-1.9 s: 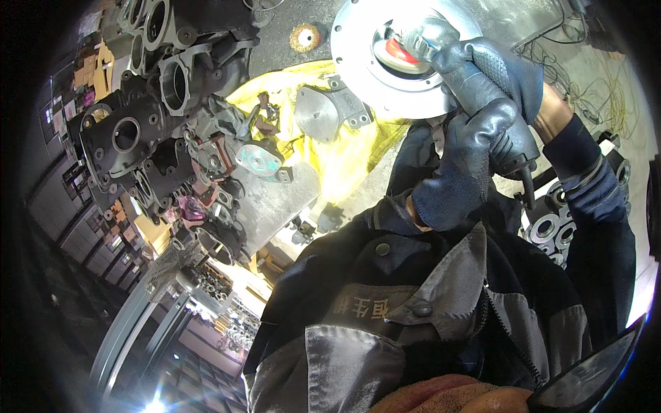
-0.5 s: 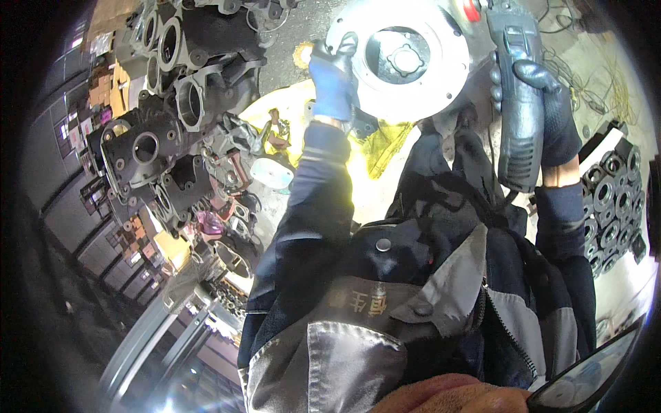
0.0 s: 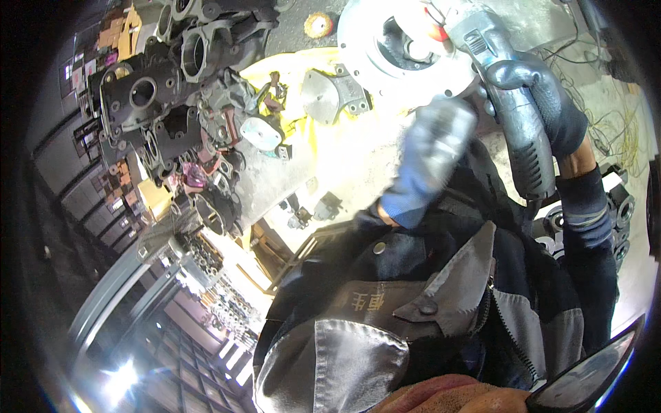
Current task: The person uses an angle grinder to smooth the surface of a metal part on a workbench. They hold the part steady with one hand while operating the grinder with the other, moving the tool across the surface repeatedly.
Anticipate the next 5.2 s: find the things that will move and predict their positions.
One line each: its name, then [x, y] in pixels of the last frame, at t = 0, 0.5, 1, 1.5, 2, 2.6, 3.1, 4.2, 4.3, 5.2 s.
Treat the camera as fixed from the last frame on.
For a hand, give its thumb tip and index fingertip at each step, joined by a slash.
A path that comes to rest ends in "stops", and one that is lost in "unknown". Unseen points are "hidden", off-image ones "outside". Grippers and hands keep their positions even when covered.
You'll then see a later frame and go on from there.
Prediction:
angle grinder with red disc: [508, 91] [483, 74] [469, 66] [463, 68] [458, 73] [451, 83] [463, 86] [508, 84] [508, 84] [478, 50]
left hand: [459, 111]/[453, 97] [525, 122]/[536, 117] [501, 108]/[515, 104] [496, 111]/[512, 107] [492, 103]/[500, 110] [478, 115]/[486, 125] [481, 147]/[479, 138] [483, 127]/[490, 122] [498, 131]/[504, 127] [513, 98]/[529, 92]
right hand: [507, 117]/[499, 75] [488, 77]/[470, 51] [470, 75]/[450, 47] [471, 77]/[453, 48] [458, 81]/[441, 49] [453, 81]/[438, 57] [463, 69]/[444, 55] [506, 71]/[487, 62] [508, 73]/[488, 64] [452, 39]/[447, 44]

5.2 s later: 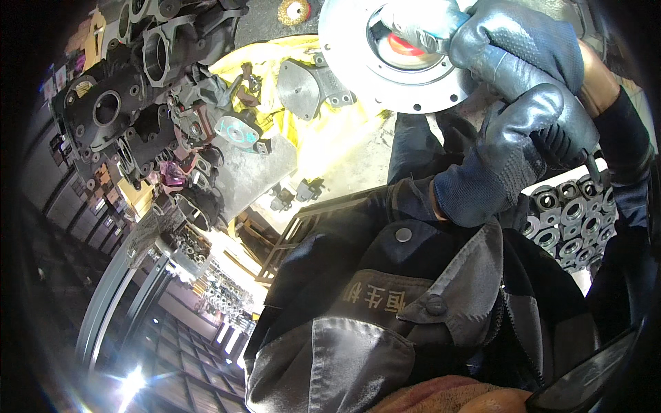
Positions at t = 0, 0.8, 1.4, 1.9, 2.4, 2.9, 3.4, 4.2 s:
angle grinder with red disc: [496, 67] [485, 71] [473, 82] [463, 93] [441, 102] [509, 116] [499, 73] [461, 80]
left hand: [524, 121]/[539, 112] [511, 121]/[526, 117] [500, 127]/[511, 124] [485, 131]/[495, 147] [449, 145]/[454, 156] [501, 193]/[498, 161] [521, 185]/[525, 151] [519, 154]/[525, 139]
right hand: [479, 69]/[461, 58] [468, 79]/[447, 48] [465, 96]/[451, 54] [453, 98]/[443, 66] [448, 82]/[424, 71] [521, 104]/[499, 80] [482, 101]/[480, 70] [452, 99]/[465, 67]

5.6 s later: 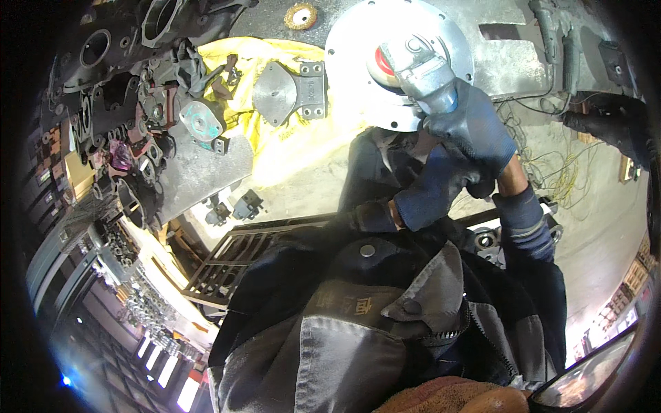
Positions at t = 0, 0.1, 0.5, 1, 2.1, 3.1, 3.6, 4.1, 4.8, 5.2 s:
angle grinder with red disc: [439, 98] [436, 96] [440, 98] [440, 98] [444, 109] [423, 110] [418, 107] [418, 98] [427, 108] [433, 114]
left hand: [481, 171]/[484, 172] [481, 170]/[483, 169] [483, 177]/[485, 169] [479, 179]/[482, 172] [458, 192]/[470, 180] [441, 184]/[449, 171] [440, 182]/[448, 169] [442, 177]/[449, 162] [454, 189]/[458, 173] [462, 199]/[466, 181]
right hand: [427, 120]/[441, 94] [424, 120]/[438, 93] [435, 125]/[441, 101] [430, 122]/[446, 99] [428, 138]/[433, 125] [416, 129]/[437, 116] [420, 126]/[439, 109] [420, 119]/[440, 98] [423, 129]/[443, 109] [422, 134]/[441, 116]

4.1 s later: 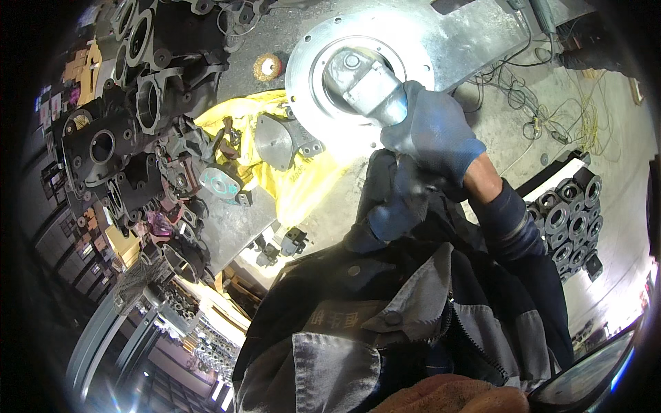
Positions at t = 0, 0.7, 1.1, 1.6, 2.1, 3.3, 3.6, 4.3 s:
angle grinder with red disc: [389, 108] [400, 115] [408, 119] [408, 119] [399, 118] [502, 40] [491, 40] [474, 40]
round silver flanged metal housing: [358, 76] [358, 76] [358, 76] [358, 76] [358, 76] [350, 86] [342, 95] [341, 77]
left hand: [440, 177]/[444, 159] [454, 186]/[456, 167] [464, 194]/[466, 174] [463, 195]/[466, 185] [451, 192]/[457, 190] [276, 98]/[278, 87] [266, 82]/[266, 76] [531, 138]/[509, 104]
right hand: [393, 130]/[411, 100] [400, 139]/[419, 109] [400, 145]/[419, 117] [398, 149]/[413, 116] [388, 148]/[400, 117] [511, 67]/[496, 60] [497, 63]/[485, 57] [486, 62]/[468, 57]

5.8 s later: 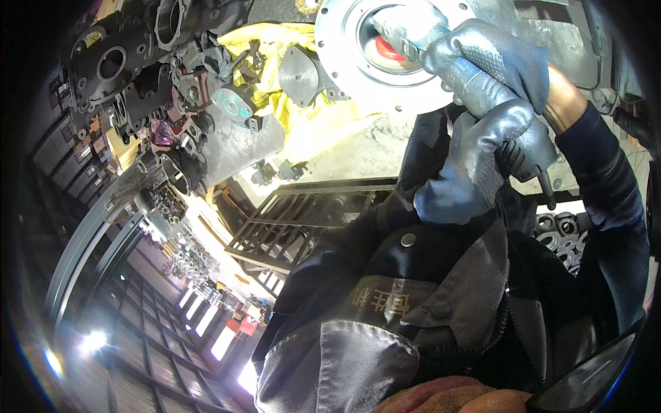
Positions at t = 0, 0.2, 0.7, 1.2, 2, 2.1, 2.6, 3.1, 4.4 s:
angle grinder with red disc: [470, 83] [464, 85] [444, 96] [427, 96] [583, 151] [584, 143] [587, 139] [588, 135] [461, 87]
round silver flanged metal housing: [393, 42] [393, 42] [393, 42] [393, 42] [402, 29] [406, 23] [438, 36] [386, 63] [389, 47]
left hand: [517, 105]/[529, 122] [506, 112]/[516, 127] [474, 132]/[487, 143] [447, 135]/[458, 143] outside outside outside [323, 58]/[327, 48] [476, 185]/[506, 166]
right hand: [470, 79]/[443, 52] [456, 81]/[439, 52] [434, 96]/[421, 62] [424, 83]/[412, 68] [592, 163]/[570, 111] [592, 161]/[572, 117] [601, 149]/[576, 108] [601, 146]/[576, 99] [460, 79]/[434, 48]

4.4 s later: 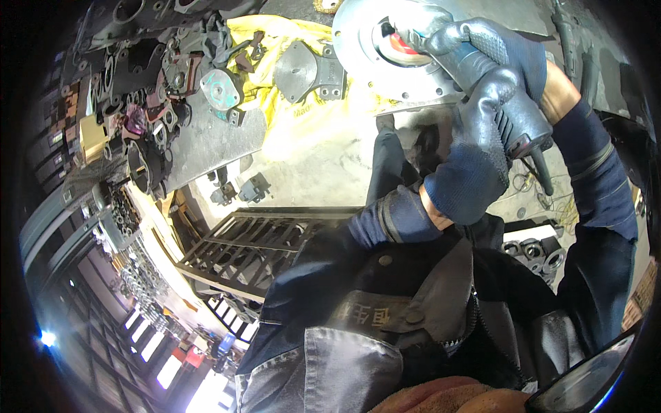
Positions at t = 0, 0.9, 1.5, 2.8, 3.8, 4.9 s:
angle grinder with red disc: [470, 67] [453, 74] [432, 80] [389, 87] [487, 128] [449, 78]
left hand: [488, 147]/[511, 131] [441, 164]/[463, 166] [449, 90]/[447, 107] [364, 132]/[373, 123] [386, 74]/[382, 69] [466, 100]/[476, 115]
right hand: [464, 68]/[445, 41] [461, 41]/[439, 42] [442, 52]/[421, 50] [408, 73]/[393, 59] [468, 136]/[477, 103] [441, 74]/[437, 50]

